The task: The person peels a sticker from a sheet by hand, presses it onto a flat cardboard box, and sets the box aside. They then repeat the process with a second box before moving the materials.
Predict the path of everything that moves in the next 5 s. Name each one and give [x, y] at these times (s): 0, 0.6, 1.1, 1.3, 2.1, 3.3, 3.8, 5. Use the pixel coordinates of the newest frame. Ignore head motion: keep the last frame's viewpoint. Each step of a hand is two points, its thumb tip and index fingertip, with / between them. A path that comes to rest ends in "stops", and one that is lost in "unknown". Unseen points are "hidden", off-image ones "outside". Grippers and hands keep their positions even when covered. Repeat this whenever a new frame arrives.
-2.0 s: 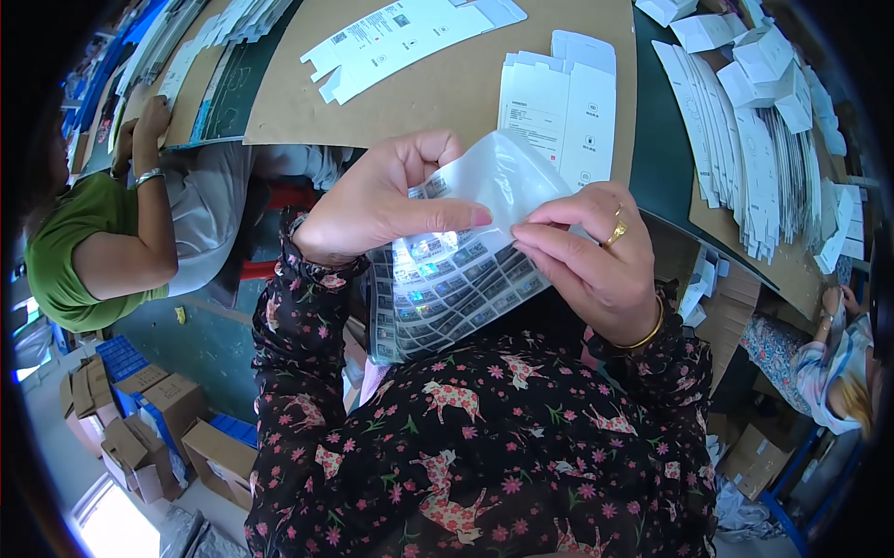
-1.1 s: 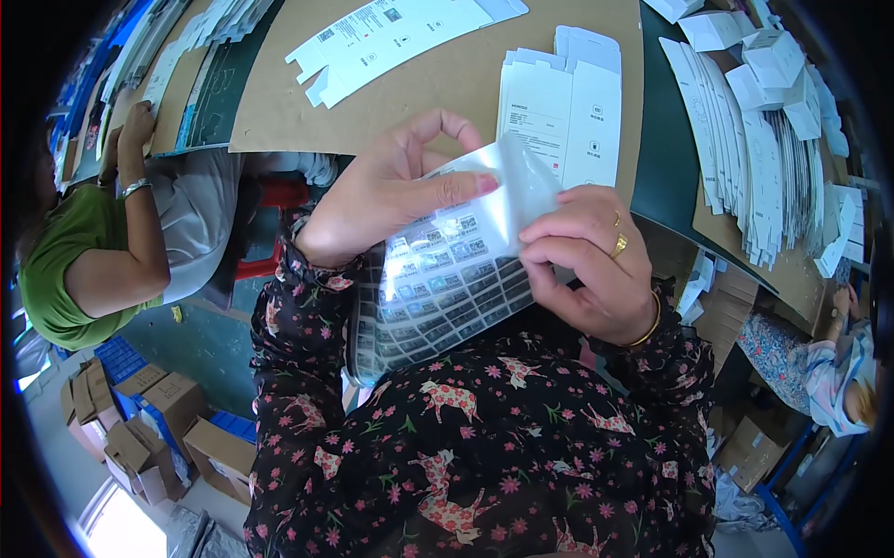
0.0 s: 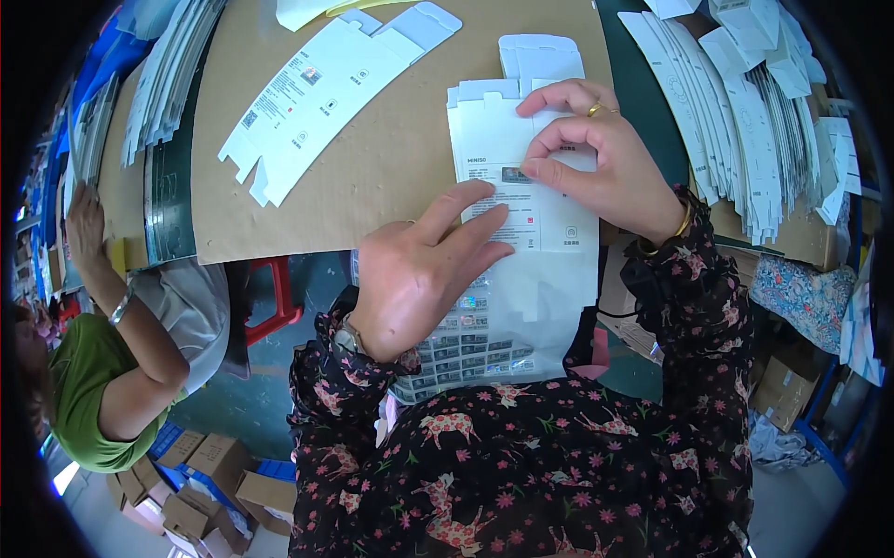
sheet of holographic stickers: [482, 324] [483, 319] [489, 321] [488, 321] hidden [481, 345] [484, 356] [422, 349]
flat white cardboard box: [524, 188] [524, 188] [524, 188] [524, 188] [524, 188] [530, 189] [533, 191] [260, 131]
small holographic sticker: [515, 174] [514, 177] [512, 177] [512, 176] [512, 176] [510, 167] [509, 167] [250, 114]

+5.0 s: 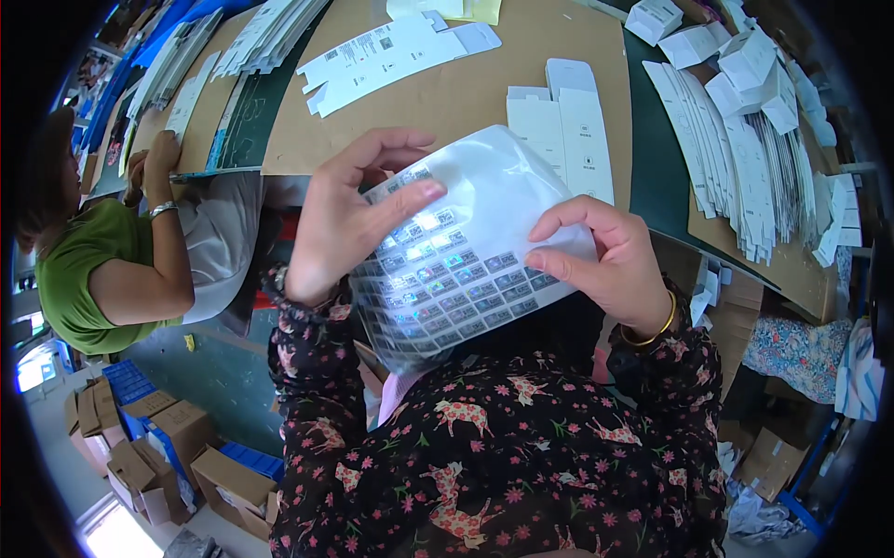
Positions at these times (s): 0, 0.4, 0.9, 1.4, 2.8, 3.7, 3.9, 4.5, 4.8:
sheet of holographic stickers: [461, 251] [468, 272] [464, 276] [468, 269] [460, 270] [465, 266] [462, 261] [490, 257] [506, 260]
left hand: [446, 185]/[438, 156] [457, 256]/[477, 205] [460, 253]/[484, 200] [473, 227]/[483, 190] [457, 159]/[494, 176] [471, 155]/[499, 167] [460, 159]/[479, 166] [518, 217]/[531, 195] [519, 220]/[535, 195]
right hand: [531, 271]/[536, 240] [540, 242]/[542, 209] [527, 271]/[517, 252] [538, 268]/[529, 260] [530, 262]/[522, 241] [537, 244]/[538, 240] [552, 246]/[558, 236] [570, 152]/[574, 152] [563, 155]/[566, 155]

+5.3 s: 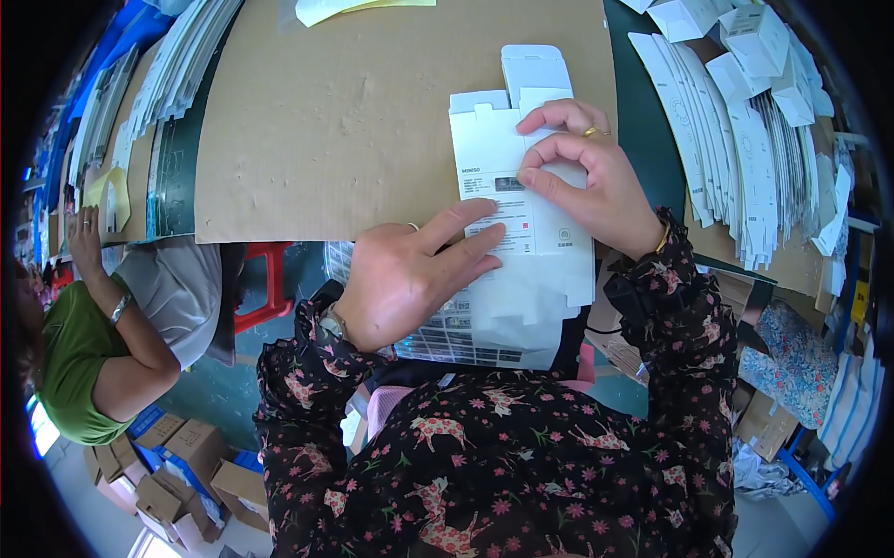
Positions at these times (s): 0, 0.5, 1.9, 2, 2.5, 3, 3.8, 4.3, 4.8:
sheet of holographic stickers: [468, 314] [471, 314] [471, 311] [470, 311] [471, 311] [467, 315] [462, 322] [453, 333] [458, 337]

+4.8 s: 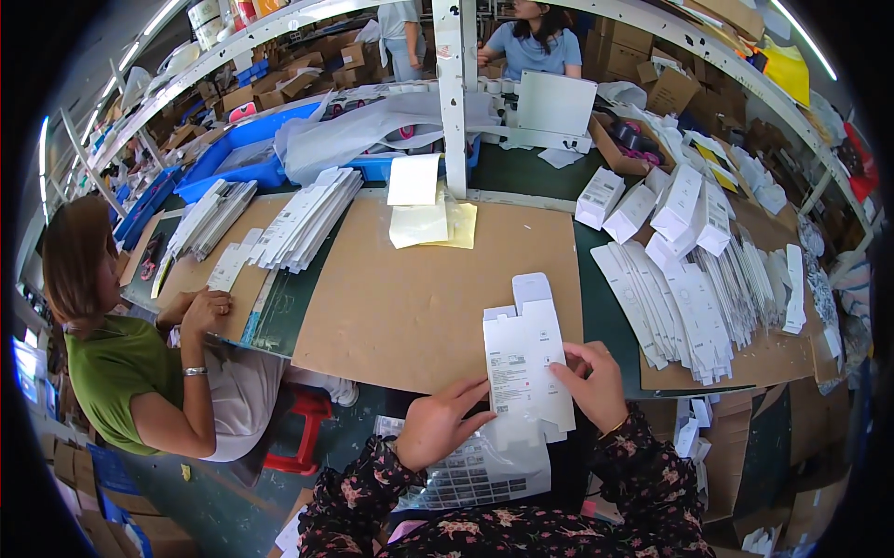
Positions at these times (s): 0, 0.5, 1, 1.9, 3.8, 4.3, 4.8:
sheet of holographic stickers: [478, 465] [468, 465] [449, 472] [435, 459] [449, 465] stops
flat white cardboard box: [528, 367] [544, 323] [427, 319] stops
small holographic sticker: [515, 360] [532, 316] [419, 308] stops
left hand: [491, 418]/[492, 384] [473, 430]/[460, 421] [472, 435]/[455, 433] [437, 398]/[428, 403] [460, 399]/[450, 403] [462, 402]/[453, 405] unknown
right hand: [554, 370]/[564, 345] [572, 334]/[574, 311] [502, 355]/[497, 323] [494, 441]/[488, 375] unknown

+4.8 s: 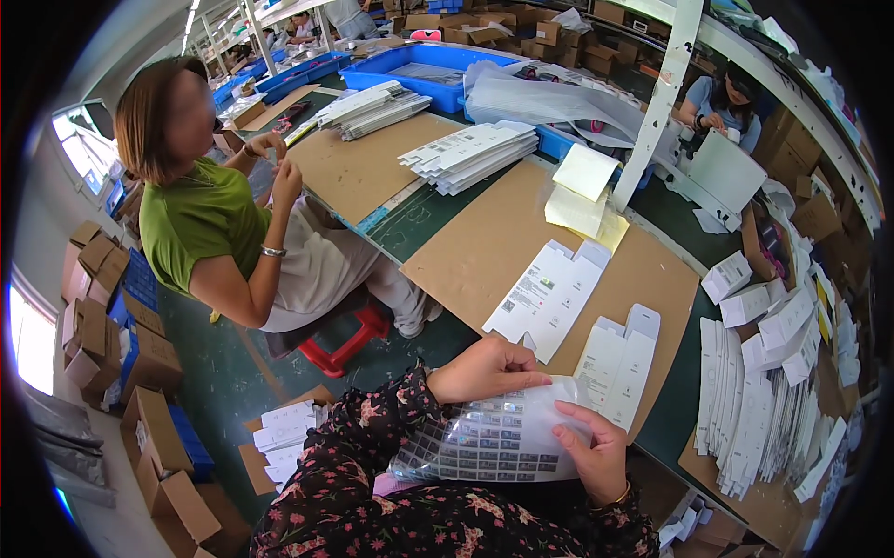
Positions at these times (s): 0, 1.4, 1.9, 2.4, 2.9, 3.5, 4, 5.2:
sheet of holographic stickers: [496, 435] [506, 405] [507, 415] [508, 413] [507, 416] [513, 419] [534, 454] hidden
small holographic sticker: hidden [544, 425] [545, 426] [547, 421] [547, 420] [570, 428] [605, 373] hidden
right hand: [553, 433]/[556, 408] [555, 436]/[561, 407] [555, 435]/[555, 416] [556, 428]/[558, 410] [559, 428]/[559, 418] [586, 431]/[589, 426] [615, 376]/[616, 373] unknown

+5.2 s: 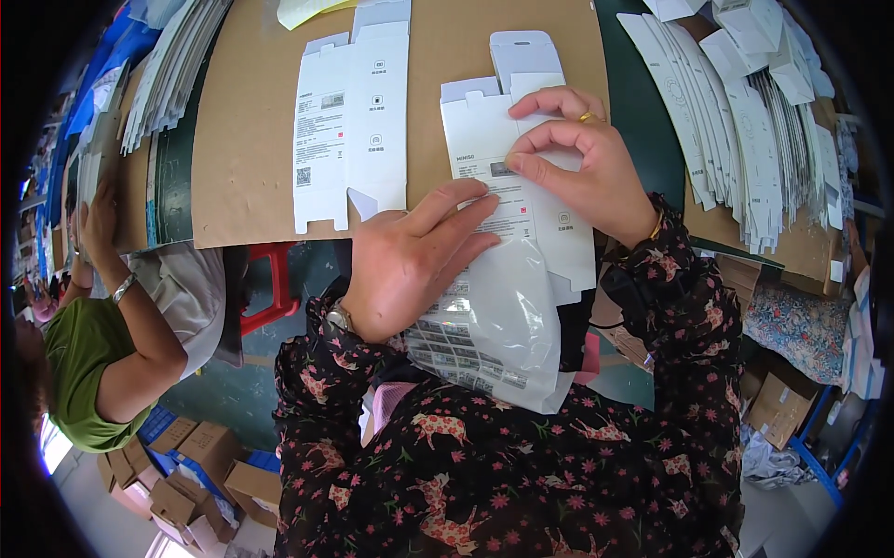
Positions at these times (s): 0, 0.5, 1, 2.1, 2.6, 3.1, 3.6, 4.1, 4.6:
sheet of holographic stickers: hidden [486, 324] [485, 324] [483, 324] [446, 341] [448, 334] [454, 349] [440, 332] [425, 337]
flat white cardboard box: [518, 184] [518, 184] [518, 184] [518, 184] [526, 177] [503, 157] [398, 82] [361, 97] [361, 97]

